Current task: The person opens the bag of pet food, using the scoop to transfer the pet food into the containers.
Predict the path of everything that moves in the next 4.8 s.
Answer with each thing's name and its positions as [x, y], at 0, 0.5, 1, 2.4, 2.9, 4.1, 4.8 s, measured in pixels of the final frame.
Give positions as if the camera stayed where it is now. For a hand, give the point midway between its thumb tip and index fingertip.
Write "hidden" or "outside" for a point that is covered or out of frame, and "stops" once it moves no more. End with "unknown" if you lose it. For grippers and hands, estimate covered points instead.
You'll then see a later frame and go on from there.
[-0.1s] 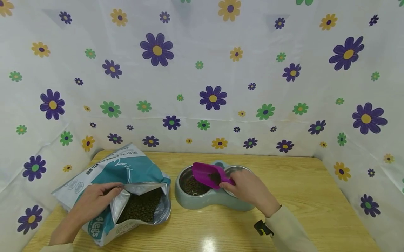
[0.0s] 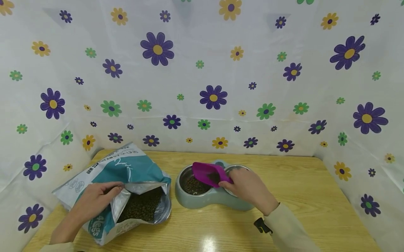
magenta plastic scoop: [212, 175] [210, 172] [210, 172] [185, 207] [174, 209] [171, 214] [192, 197]
right hand: [219, 182] [215, 182] [215, 183] [201, 208] [183, 210] [187, 216] [206, 206]

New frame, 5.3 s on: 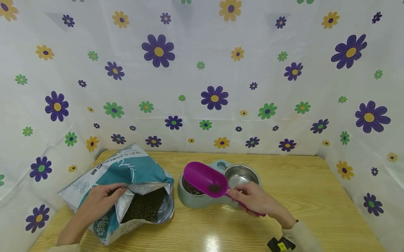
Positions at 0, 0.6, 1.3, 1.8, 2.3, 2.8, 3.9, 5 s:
magenta plastic scoop: [212, 183] [214, 173] [211, 170] [213, 172] [205, 182] [180, 210] [169, 208] [175, 213]
right hand: [224, 193] [223, 182] [217, 181] [218, 182] [219, 190] [198, 212] [175, 212] [190, 218]

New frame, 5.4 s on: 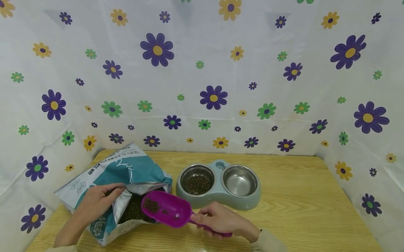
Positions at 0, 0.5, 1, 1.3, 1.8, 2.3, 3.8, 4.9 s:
magenta plastic scoop: [175, 212] [187, 197] [207, 177] [211, 175] [211, 175] [210, 172] [201, 187] [172, 209]
right hand: [190, 217] [201, 205] [217, 191] [220, 187] [220, 183] [217, 181] [215, 193] [182, 209]

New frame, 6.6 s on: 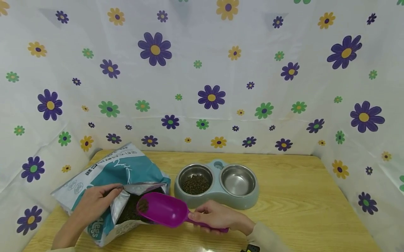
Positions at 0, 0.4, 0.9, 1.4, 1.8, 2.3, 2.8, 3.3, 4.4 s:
magenta plastic scoop: [172, 212] [188, 196] [216, 175] [217, 169] [214, 169] [213, 167] [214, 166] [183, 204] [161, 210]
right hand: [188, 215] [202, 204] [226, 185] [225, 177] [219, 177] [218, 177] [219, 178] [202, 206] [171, 213]

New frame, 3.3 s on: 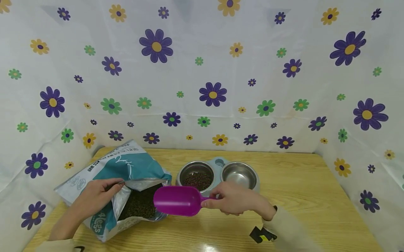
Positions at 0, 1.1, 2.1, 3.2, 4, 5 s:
magenta plastic scoop: [184, 201] [162, 207] [174, 206] [216, 174] [213, 167] [209, 167]
right hand: [203, 203] [173, 210] [191, 210] [224, 184] [217, 177] [214, 179]

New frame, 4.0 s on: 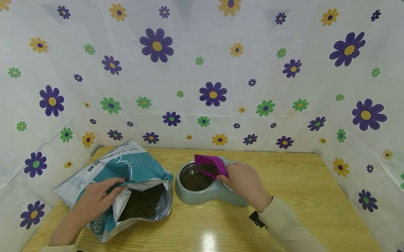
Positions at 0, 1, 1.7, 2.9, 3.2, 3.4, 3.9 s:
magenta plastic scoop: [213, 167] [209, 167] [186, 200] [164, 207] [161, 207] [161, 207] [166, 209]
right hand: [217, 177] [214, 178] [204, 204] [173, 209] [172, 209] [174, 208] [182, 212]

